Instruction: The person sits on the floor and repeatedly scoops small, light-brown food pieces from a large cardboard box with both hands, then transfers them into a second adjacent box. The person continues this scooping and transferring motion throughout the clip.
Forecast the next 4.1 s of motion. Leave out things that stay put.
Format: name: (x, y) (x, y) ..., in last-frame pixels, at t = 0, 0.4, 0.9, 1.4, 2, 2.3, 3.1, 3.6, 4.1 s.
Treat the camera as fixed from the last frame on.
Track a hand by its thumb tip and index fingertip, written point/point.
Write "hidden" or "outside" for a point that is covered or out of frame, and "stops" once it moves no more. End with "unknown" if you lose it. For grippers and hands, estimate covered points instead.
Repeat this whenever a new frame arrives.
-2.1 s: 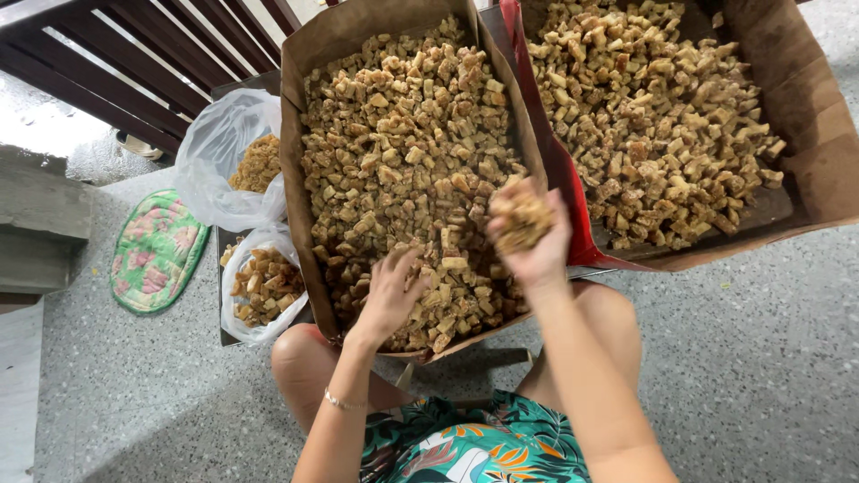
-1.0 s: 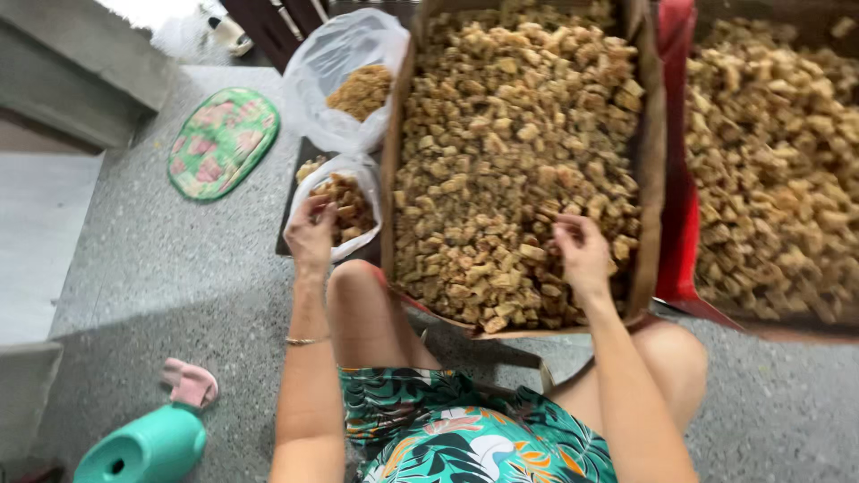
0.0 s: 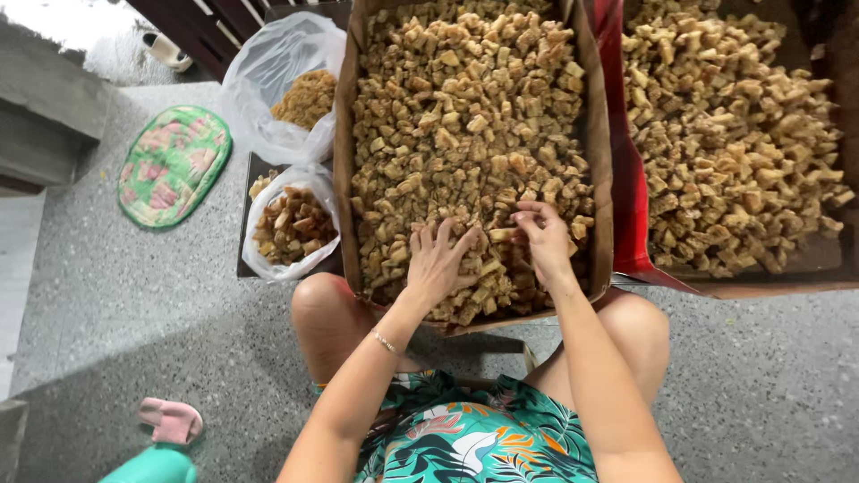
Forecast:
handful of light-brown food pieces: hidden hidden (523, 219) (526, 219) (538, 209) (519, 220) (512, 230) (507, 226) (524, 215)
left hand: (477, 282)/(476, 226) (482, 206)/(476, 186) (523, 195)/(532, 166) (512, 186)/(527, 184) (507, 222)/(514, 216) (492, 211)/(507, 213) (497, 223)/(500, 201) (479, 208)/(496, 209) (486, 203)/(500, 205)
right hand: (521, 215)/(520, 207) (529, 209)/(524, 200) (564, 189)/(516, 185) (570, 192)/(513, 190) (572, 193)/(537, 189) (536, 199)/(519, 204) (520, 206)/(503, 209) (519, 210)/(505, 210) (565, 191)/(516, 193)

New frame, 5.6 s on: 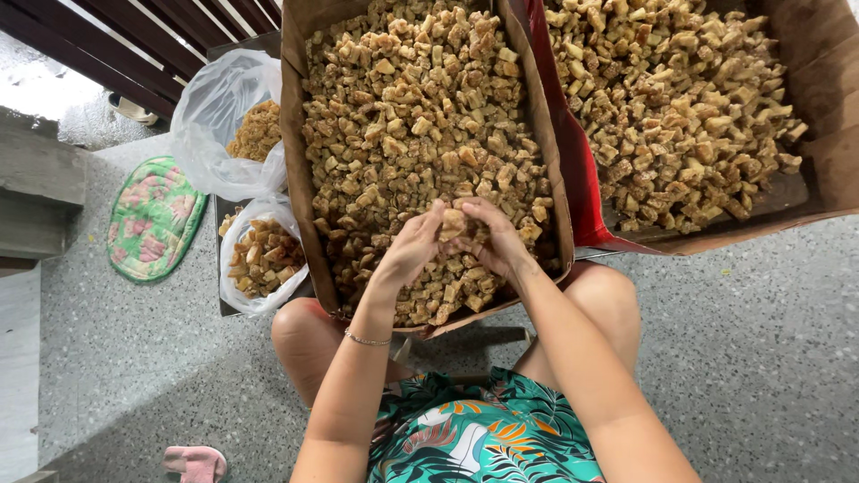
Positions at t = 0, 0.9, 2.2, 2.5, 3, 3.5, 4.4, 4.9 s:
handful of light-brown food pieces: (460, 225) (459, 221) (490, 205) (521, 194) hidden hidden hidden hidden
left hand: (440, 204)/(464, 222) (438, 206)/(450, 196) (453, 194)/(463, 175) (423, 243)/(400, 208) (424, 275)/(393, 237) (422, 270)/(403, 236) (434, 214)/(450, 181) (454, 317)/(454, 277)
right hand: (466, 205)/(457, 202) (464, 211)/(449, 201) (524, 178)/(483, 182) (557, 169)/(527, 173) (783, 103)/(754, 109) (488, 206)/(469, 203) (510, 198)/(474, 189) (516, 196)/(492, 191)

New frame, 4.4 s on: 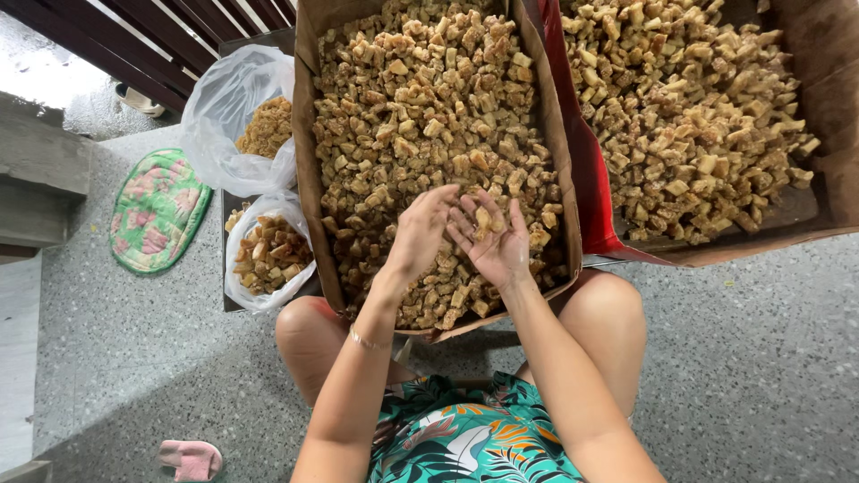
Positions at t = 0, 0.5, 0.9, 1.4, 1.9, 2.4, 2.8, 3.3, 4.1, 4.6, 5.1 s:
left hand: (440, 217)/(457, 184) (457, 319)/(458, 279) (420, 224)/(416, 200) (456, 212)/(462, 187) (490, 207)/(505, 193) (429, 206)/(430, 185) (423, 268)/(411, 238) (424, 211)/(434, 196) (463, 221)/(479, 200) (483, 242)/(481, 235) (469, 209)/(474, 186)
right hand: (516, 202)/(481, 193) (523, 200)/(499, 195) (516, 201)/(491, 196) (511, 200)/(484, 197) (509, 204)/(484, 200) (520, 197)/(498, 187) (525, 200)/(507, 194) (511, 206)/(482, 189) (515, 207)/(486, 195) stops

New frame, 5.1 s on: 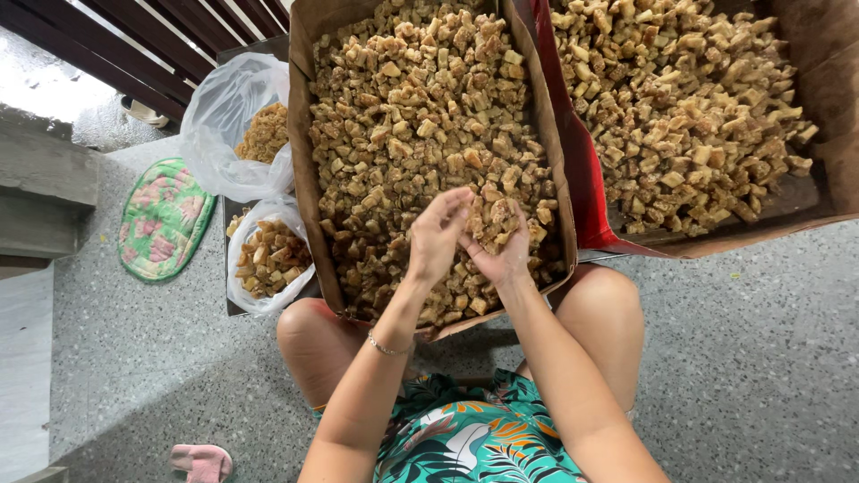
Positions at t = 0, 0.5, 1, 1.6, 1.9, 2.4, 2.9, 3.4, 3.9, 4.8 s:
handful of light-brown food pieces: (491, 221) (492, 223) (492, 222) (483, 225) (491, 225) (491, 225) (490, 223) (635, 115) hidden hidden
left hand: (464, 209)/(469, 186) (429, 222)/(428, 207) (403, 237)/(411, 218) (449, 218)/(458, 206) (470, 212)/(477, 199) (458, 218)/(464, 208) (448, 218)/(448, 201) (444, 278)/(421, 239) (454, 289)/(426, 238) (449, 224)/(458, 217)
right hand: (515, 208)/(487, 198) (513, 200)/(472, 192) (515, 203)/(482, 194) (512, 205)/(479, 200) (514, 205)/(481, 196) (517, 206)/(482, 194) (516, 201)/(477, 196) (690, 92)/(650, 83) (525, 161)/(519, 161) (479, 213)/(454, 220)

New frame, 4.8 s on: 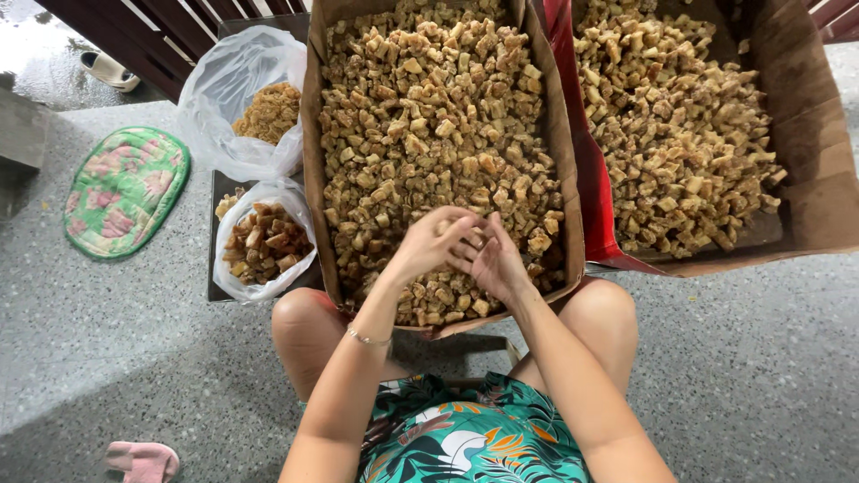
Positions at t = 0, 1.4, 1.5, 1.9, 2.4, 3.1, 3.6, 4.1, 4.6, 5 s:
handful of light-brown food pieces: hidden (505, 232) (503, 231) (489, 229) (492, 232) (497, 233) (502, 233) (495, 231) (528, 218) (513, 221)
left hand: (467, 223)/(472, 217) (431, 265)/(429, 233) (425, 256)/(429, 237) (477, 198)/(491, 204) (486, 177)/(503, 174) (500, 233)/(498, 222) (494, 234)/(499, 209) (476, 199)/(478, 190) (481, 257)/(478, 227) (429, 226)/(443, 224)
right hand: (495, 214)/(467, 219) (536, 200)/(512, 190) (533, 200)/(508, 190) (521, 201)/(484, 196) (531, 204)/(486, 195) (511, 206)/(481, 198) (529, 202)/(492, 191) (530, 202)/(488, 192) (570, 201)/(543, 185) (551, 202)/(521, 185)

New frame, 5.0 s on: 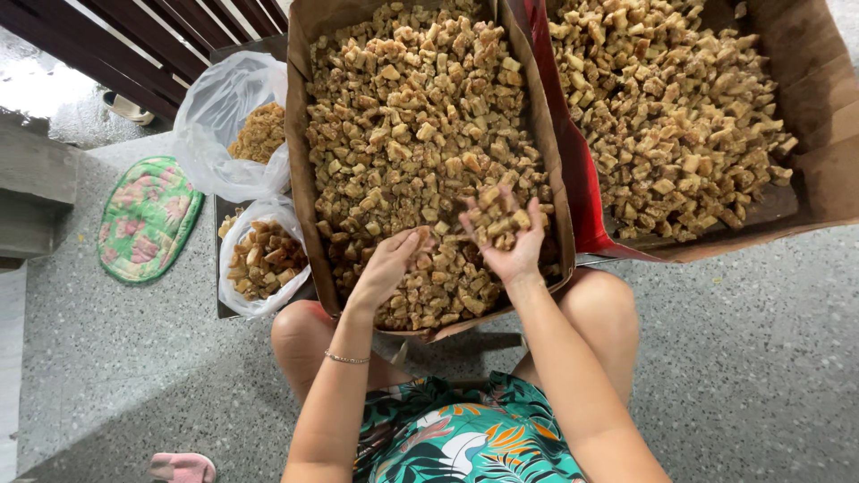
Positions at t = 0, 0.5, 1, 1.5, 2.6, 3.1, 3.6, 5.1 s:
left hand: (416, 230)/(431, 227) (438, 209)/(444, 188) (429, 271)/(430, 253) (481, 217)/(489, 202) (445, 255)/(446, 233) (426, 221)/(426, 218) (436, 222)/(440, 211) (494, 246)/(507, 211)
right hand: (537, 197)/(505, 183) (525, 199)/(496, 192) (546, 194)/(514, 182) (517, 197)/(477, 191) (539, 195)/(514, 180) (529, 199)/(501, 184) (530, 199)/(503, 186) (525, 202)/(491, 189)

